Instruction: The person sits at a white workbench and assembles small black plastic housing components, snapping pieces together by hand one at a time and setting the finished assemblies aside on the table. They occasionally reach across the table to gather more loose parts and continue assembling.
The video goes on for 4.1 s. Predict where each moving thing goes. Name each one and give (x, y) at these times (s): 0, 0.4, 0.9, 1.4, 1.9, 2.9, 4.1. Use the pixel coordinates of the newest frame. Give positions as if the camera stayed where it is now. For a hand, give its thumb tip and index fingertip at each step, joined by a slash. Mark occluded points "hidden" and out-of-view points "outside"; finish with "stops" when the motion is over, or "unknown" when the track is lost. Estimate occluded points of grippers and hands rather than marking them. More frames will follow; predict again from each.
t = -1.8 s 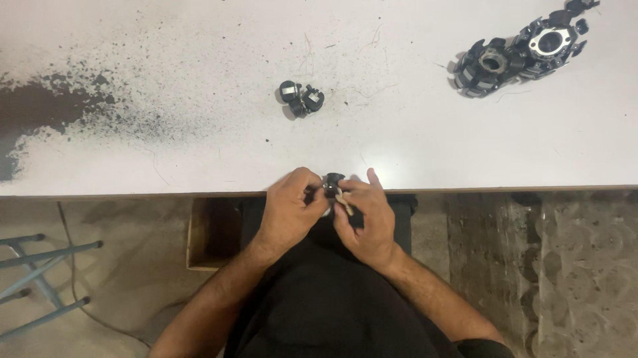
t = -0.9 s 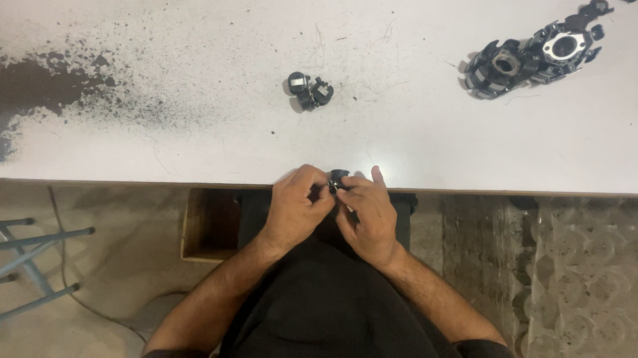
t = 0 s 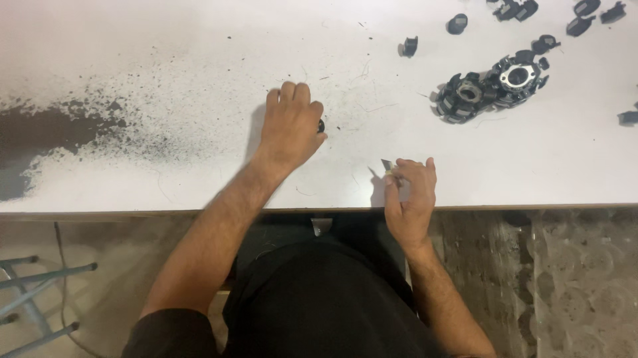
small craft knife with pale handle: (392, 169) (340, 186) (336, 177) (338, 181) (335, 217) (334, 217) (338, 177)
small black plastic bobbin: (318, 126) (324, 198) stops
left hand: (322, 139)/(312, 123) (333, 211)/(320, 185) (318, 202)/(307, 200) (311, 209)/(306, 205) (316, 207)/(312, 197) (315, 209)/(313, 203) (316, 198)/(315, 190)
right hand: (389, 179)/(390, 172) (332, 221)/(336, 194) (323, 208)/(331, 185) (324, 209)/(332, 189) (332, 219)/(336, 210) (332, 220)/(335, 217) (324, 208)/(332, 186)

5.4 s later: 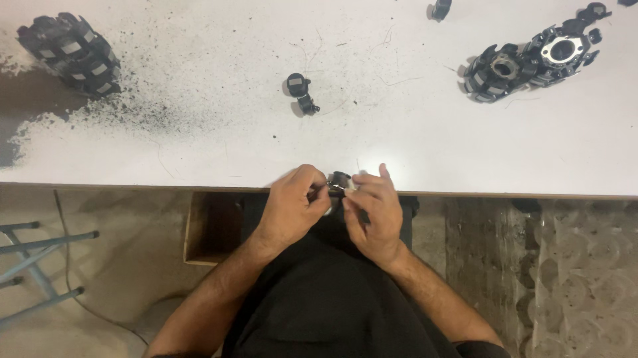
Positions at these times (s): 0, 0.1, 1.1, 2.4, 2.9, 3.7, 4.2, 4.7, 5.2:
small craft knife with pale handle: (350, 186) (344, 202) (351, 182) (347, 159) (366, 168) (345, 197) (344, 199) (344, 191) (348, 150)
small black plastic bobbin: (339, 181) (339, 182) (347, 165) (390, 139) stops
small black plastic bobbin: (308, 104) (308, 104) (308, 104) (337, 176) (335, 174) (339, 176) (334, 178) (333, 176) (323, 168)
left hand: (325, 189)/(319, 186) (326, 189)/(320, 186) (336, 174)/(330, 173) (326, 185)/(329, 174) (316, 207)/(307, 185) (331, 189)/(328, 188) (325, 191)/(324, 184) (324, 191)/(325, 185) (321, 182)/(323, 152)
right hand: (343, 197)/(348, 190) (339, 203)/(345, 197) (349, 183)/(353, 176) (334, 189)/(340, 167) (350, 191)/(355, 177) (342, 199)/(344, 193) (341, 203)/(344, 201) (340, 198)/(341, 198) (333, 190)/(341, 164)

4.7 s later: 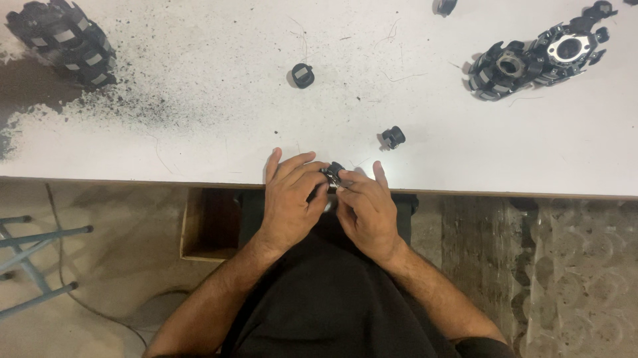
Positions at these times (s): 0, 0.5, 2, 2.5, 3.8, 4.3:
small craft knife with pale handle: (345, 188) (350, 146) (354, 173) (354, 176) (354, 160) (347, 199)
small black plastic bobbin: (334, 173) (323, 165) (337, 191) (338, 192) (336, 178) (339, 179)
left hand: (324, 188)/(325, 181) (321, 179)/(324, 149) (321, 198)/(325, 192) (319, 199)/(320, 194) (318, 183)/(313, 181) (323, 188)/(319, 191)
right hand: (341, 195)/(342, 195) (333, 187)/(342, 160) (338, 203)/(347, 185) (334, 204)/(347, 187) (341, 192)/(348, 174) (342, 201)/(345, 192)

